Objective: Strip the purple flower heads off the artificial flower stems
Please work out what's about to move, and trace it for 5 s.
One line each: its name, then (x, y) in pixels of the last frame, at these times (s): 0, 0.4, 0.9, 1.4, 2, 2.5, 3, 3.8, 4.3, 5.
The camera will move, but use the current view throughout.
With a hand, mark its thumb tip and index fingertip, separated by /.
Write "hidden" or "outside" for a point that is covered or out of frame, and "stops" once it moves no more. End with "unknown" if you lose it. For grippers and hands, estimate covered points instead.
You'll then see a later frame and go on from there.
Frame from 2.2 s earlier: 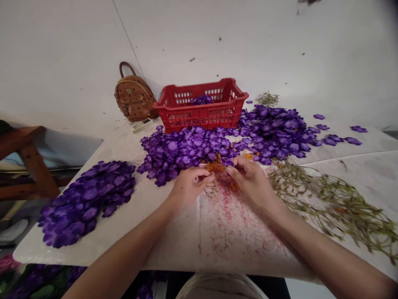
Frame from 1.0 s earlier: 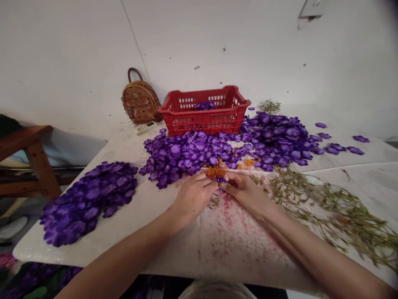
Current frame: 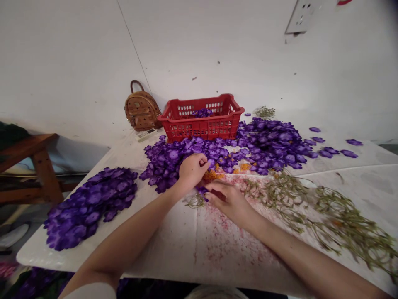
purple fabric blossom: hidden (208, 168) (210, 170) (214, 169) (214, 173) (211, 171) hidden hidden (209, 173) (214, 177)
left hand: (209, 163)/(207, 165) (206, 169)/(207, 170) (208, 173)/(208, 172) (197, 162)/(199, 163) (200, 167)/(205, 165) (206, 170)/(205, 172) (118, 167)/(118, 169) (215, 176)/(216, 177) (209, 174)/(214, 168) (214, 176)/(212, 178)
right hand: (208, 192)/(207, 198) (217, 175)/(216, 169) (215, 172)/(217, 176) (219, 168)/(222, 173) (219, 170)/(222, 173) (218, 172)/(221, 172) (217, 185)/(214, 187) (220, 174)/(220, 177) (224, 172)/(223, 179) (218, 177)/(223, 185)

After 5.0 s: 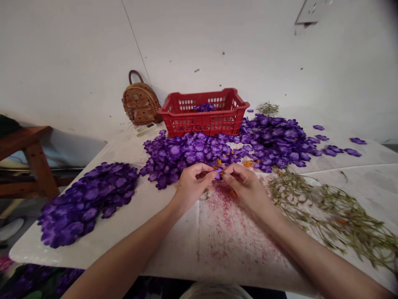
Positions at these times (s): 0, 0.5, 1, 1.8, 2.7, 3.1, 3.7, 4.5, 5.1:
left hand: (218, 173)/(215, 175) (219, 173)/(215, 176) (219, 173)/(216, 175) (217, 176)/(220, 176) (222, 177)/(217, 181) (218, 177)/(217, 183) (164, 160)/(161, 157) (168, 172)/(164, 173) (176, 187)/(181, 180)
right hand: (223, 174)/(227, 182) (222, 177)/(227, 183) (222, 176)/(228, 183) (223, 177)/(230, 181) (215, 184)/(219, 178) (220, 179)/(223, 181) (224, 176)/(228, 183) stops

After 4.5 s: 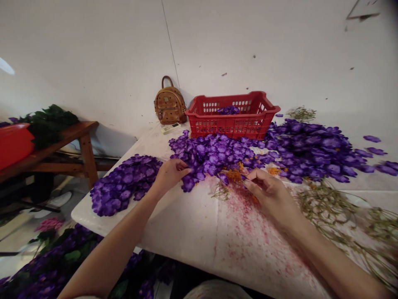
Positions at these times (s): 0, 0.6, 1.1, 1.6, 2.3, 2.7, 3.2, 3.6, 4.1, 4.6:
left hand: (190, 168)/(187, 170) (197, 184)/(202, 178) (192, 182)/(186, 177) (190, 172)/(188, 172) (188, 174)/(190, 177) (201, 169)/(197, 175) (153, 163)/(148, 171) (191, 175)/(192, 156) (174, 175)/(181, 173) (173, 175)/(171, 175)
right hand: (245, 181)/(249, 188) (245, 181)/(249, 188) (246, 181)/(249, 188) (245, 181)/(249, 188) (244, 179)/(248, 187) (243, 177)/(247, 184) (245, 176)/(250, 183) (245, 177)/(249, 183) (248, 177)/(252, 183) (249, 177)/(254, 181)

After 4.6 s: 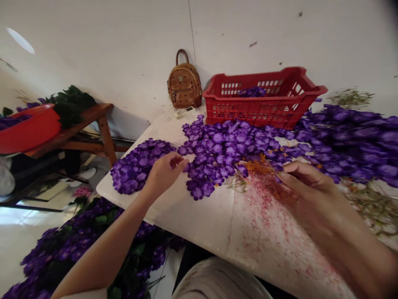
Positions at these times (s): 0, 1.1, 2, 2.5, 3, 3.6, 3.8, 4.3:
left hand: (188, 163)/(185, 163) (207, 146)/(207, 145) (203, 144)/(204, 144) (204, 146)/(204, 138) (203, 135)/(202, 126) (192, 137)/(194, 139) (194, 143)/(192, 147) (197, 155)/(199, 155)

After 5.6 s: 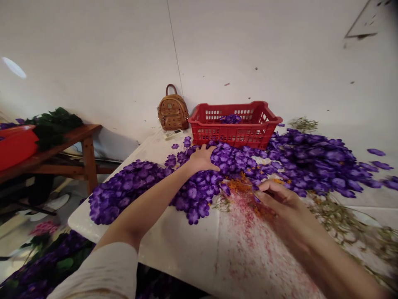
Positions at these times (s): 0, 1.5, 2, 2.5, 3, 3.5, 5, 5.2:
left hand: (219, 170)/(216, 148) (192, 160)/(195, 148) (202, 165)/(199, 162) (200, 155)/(202, 154) (214, 144)/(214, 145) (219, 152)/(217, 150) (238, 184)/(237, 183) (243, 187)/(240, 189)

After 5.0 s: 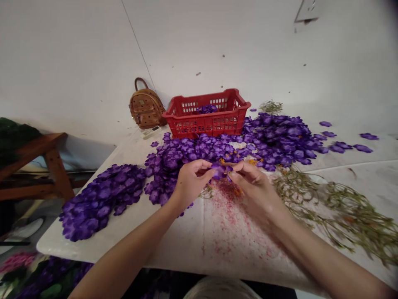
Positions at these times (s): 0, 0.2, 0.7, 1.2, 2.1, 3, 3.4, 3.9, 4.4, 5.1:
small purple flower head: (205, 178) (205, 178) (205, 178) (205, 178) (205, 178) (224, 201) (223, 199) hidden hidden hidden
purple fabric blossom: (228, 170) (225, 171) (226, 173) (227, 175) (229, 169) (223, 174) (221, 177) (211, 187) hidden hidden
green branched stem sprig: (206, 192) (206, 192) (206, 192) (207, 192) (207, 191) (216, 197) (217, 200) (210, 206) stops
purple fabric petal piece: (217, 171) (221, 173) (225, 174) (227, 178) hidden hidden hidden hidden hidden hidden
purple fabric petal piece: hidden hidden hidden hidden hidden hidden hidden hidden (198, 167) (214, 176)
left hand: (216, 170)/(215, 170) (220, 172)/(218, 174) (225, 177)/(221, 178) (222, 177)/(223, 176) (205, 189)/(203, 189) (217, 182)/(222, 184) (216, 187)/(221, 191) (198, 171)/(195, 170) (197, 166)/(199, 167) (211, 173)/(210, 173)
right hand: (230, 173)/(233, 179) (228, 174)/(231, 180) (229, 172)/(231, 179) (228, 173)/(234, 180) (230, 175)/(235, 180) (225, 179)/(230, 185) (221, 182)/(227, 189) (212, 191)/(222, 197) (217, 185)/(214, 184) (223, 175)/(222, 180)

